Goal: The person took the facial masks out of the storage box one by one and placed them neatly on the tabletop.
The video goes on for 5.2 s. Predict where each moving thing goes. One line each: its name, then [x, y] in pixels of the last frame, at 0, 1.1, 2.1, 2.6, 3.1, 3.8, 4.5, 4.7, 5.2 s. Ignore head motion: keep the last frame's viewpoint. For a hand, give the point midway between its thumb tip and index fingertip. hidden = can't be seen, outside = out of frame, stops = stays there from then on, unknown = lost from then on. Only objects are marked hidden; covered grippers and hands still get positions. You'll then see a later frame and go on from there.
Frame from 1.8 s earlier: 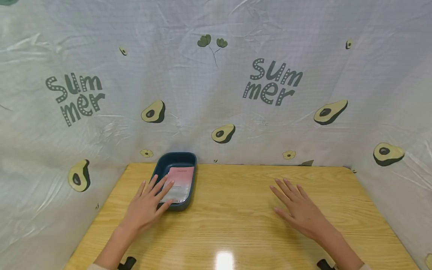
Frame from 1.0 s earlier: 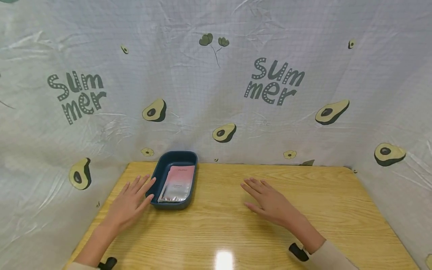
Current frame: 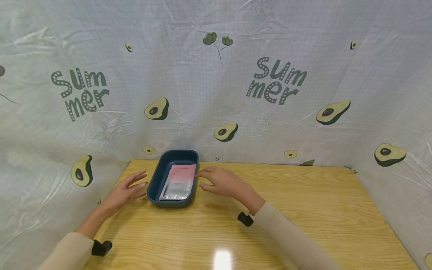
left hand: [143, 177] [149, 182] stops
right hand: [195, 181] [172, 153] [175, 167] [174, 168] [172, 166] [172, 166] [172, 164] stops

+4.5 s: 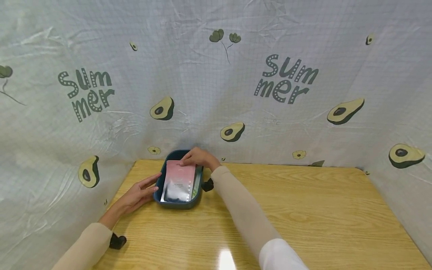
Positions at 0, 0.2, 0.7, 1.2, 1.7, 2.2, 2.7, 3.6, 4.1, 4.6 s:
pink and silver facial mask packet: [179, 181] [179, 179] [180, 179] [188, 167] [203, 161] [222, 162] [236, 170] [237, 181] [234, 183] [234, 185]
right hand: [178, 165] [179, 163] [180, 163] [187, 152] [203, 144] [222, 145] [235, 154] [233, 166] stops

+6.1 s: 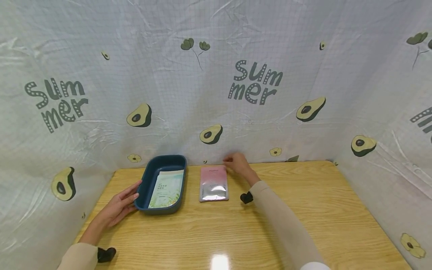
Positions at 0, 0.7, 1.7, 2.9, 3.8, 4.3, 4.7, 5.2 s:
green floral facial mask packet: [167, 189] [167, 189] [167, 189] [167, 189] [164, 190] [159, 189] [159, 189] [162, 184]
right hand: [221, 163] [208, 163] [174, 164] [160, 171] [159, 175] [156, 173] [155, 173] [161, 166]

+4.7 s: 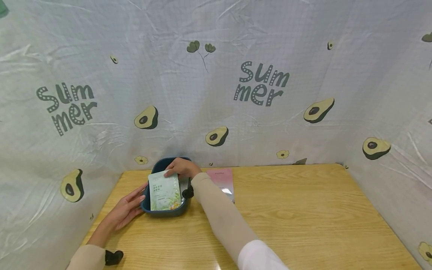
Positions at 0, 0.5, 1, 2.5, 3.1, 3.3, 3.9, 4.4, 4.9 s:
green floral facial mask packet: [165, 191] [168, 186] [172, 180] [224, 176] [242, 178] [247, 178] [253, 184] [251, 184] [249, 184]
right hand: [161, 175] [167, 168] [172, 160] [225, 158] [242, 162] [247, 162] [252, 170] [249, 170] [246, 170]

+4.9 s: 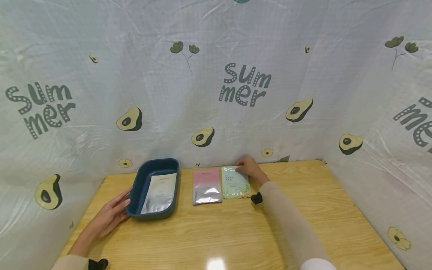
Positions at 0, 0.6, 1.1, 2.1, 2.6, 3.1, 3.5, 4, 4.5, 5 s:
right hand: [232, 169] [231, 169] [226, 163] [191, 159] [174, 162] [160, 166] [153, 172] [158, 185] [153, 180] [145, 178]

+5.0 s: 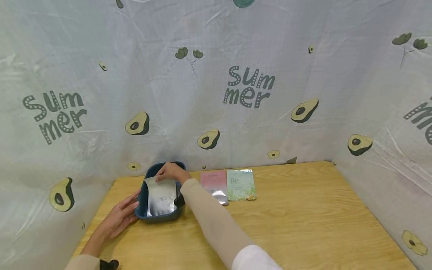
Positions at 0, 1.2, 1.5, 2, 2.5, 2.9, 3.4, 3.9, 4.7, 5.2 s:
cream and silver facial mask packet: [161, 197] [159, 194] [159, 193] [160, 184] [165, 176] [175, 171] [191, 174] [208, 174] [237, 171] [258, 167]
right hand: [152, 180] [154, 175] [155, 174] [157, 166] [163, 156] [172, 153] [187, 155] [204, 156] [232, 154] [256, 151]

